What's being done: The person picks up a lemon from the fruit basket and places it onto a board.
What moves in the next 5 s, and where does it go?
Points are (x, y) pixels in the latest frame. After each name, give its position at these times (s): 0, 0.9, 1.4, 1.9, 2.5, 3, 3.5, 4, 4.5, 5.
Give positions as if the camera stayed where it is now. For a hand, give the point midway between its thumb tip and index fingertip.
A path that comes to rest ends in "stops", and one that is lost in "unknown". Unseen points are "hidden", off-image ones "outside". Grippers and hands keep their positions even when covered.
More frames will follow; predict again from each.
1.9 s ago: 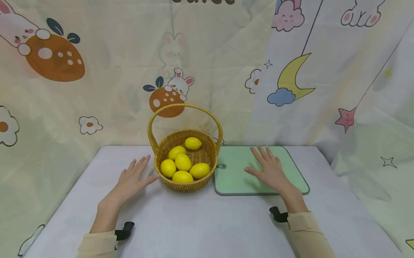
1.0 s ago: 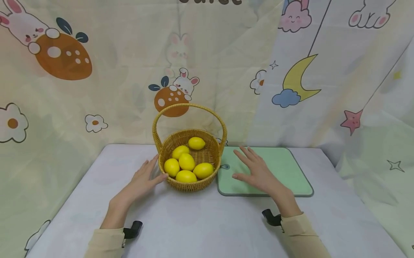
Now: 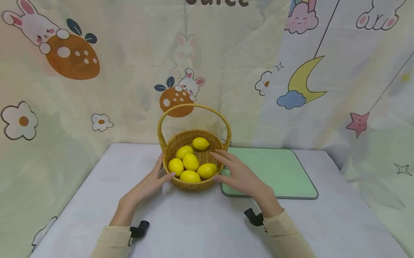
yellow lemon: (207, 171) (207, 171) (204, 171) (203, 169) (208, 164) (221, 159) (240, 154) (236, 152) (233, 154) (234, 155)
right hand: (213, 166) (202, 167) (202, 169) (203, 168) (208, 166) (220, 161) (240, 155) (237, 152) stops

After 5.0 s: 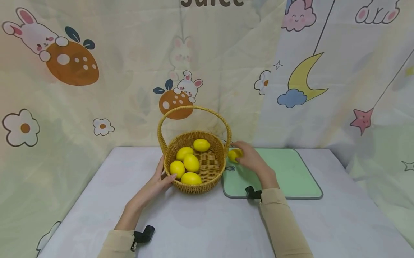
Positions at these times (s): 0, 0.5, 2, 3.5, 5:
yellow lemon: (191, 178) (191, 178) (191, 178) (198, 169) (252, 148)
right hand: (235, 152) (236, 148) (195, 176) (198, 169) (254, 149)

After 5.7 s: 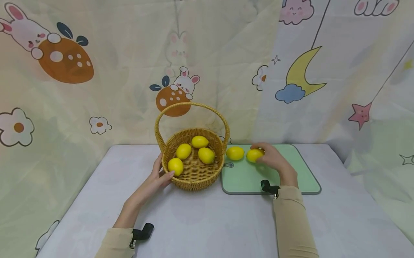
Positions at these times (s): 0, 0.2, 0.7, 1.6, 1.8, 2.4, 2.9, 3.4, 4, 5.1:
yellow lemon: (206, 156) (206, 156) (206, 156) (206, 156) (206, 156) (206, 156) (206, 156) (202, 156) (201, 161) (223, 157)
right hand: (256, 155) (257, 155) (255, 153) (252, 139) (246, 139) (214, 155) (201, 158) (200, 159) (201, 161) (223, 159)

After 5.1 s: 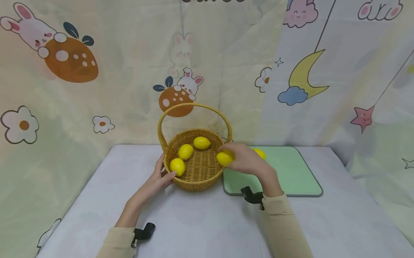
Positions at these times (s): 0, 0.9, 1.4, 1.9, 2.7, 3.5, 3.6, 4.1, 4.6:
yellow lemon: (225, 158) (235, 167) (237, 166) (238, 167) stops
right hand: (225, 160) (238, 167) (239, 165) (241, 163) (236, 156) (199, 162) (195, 164) (178, 169) (178, 173)

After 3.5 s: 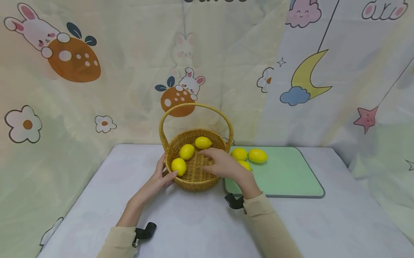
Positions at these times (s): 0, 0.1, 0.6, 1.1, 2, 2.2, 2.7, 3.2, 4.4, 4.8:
yellow lemon: (179, 167) (179, 167) (178, 167) (182, 171) (198, 167) (206, 164) (225, 159) (252, 155) (263, 170) (263, 170)
right hand: (201, 162) (197, 164) (179, 169) (179, 173) (197, 168) (203, 166) (223, 161) (252, 157) (264, 167) (265, 164)

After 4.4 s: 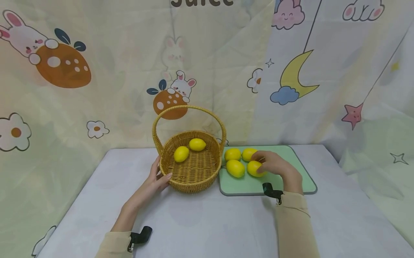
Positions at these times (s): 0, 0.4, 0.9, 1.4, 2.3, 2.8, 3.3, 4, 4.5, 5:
yellow lemon: (181, 154) (181, 154) (181, 154) (181, 154) (181, 154) (180, 154) (179, 154) (183, 162) (185, 160) (192, 156)
right hand: (257, 166) (257, 163) (243, 158) (214, 162) (189, 155) (183, 158) (182, 156) (181, 163) (183, 163) (191, 159)

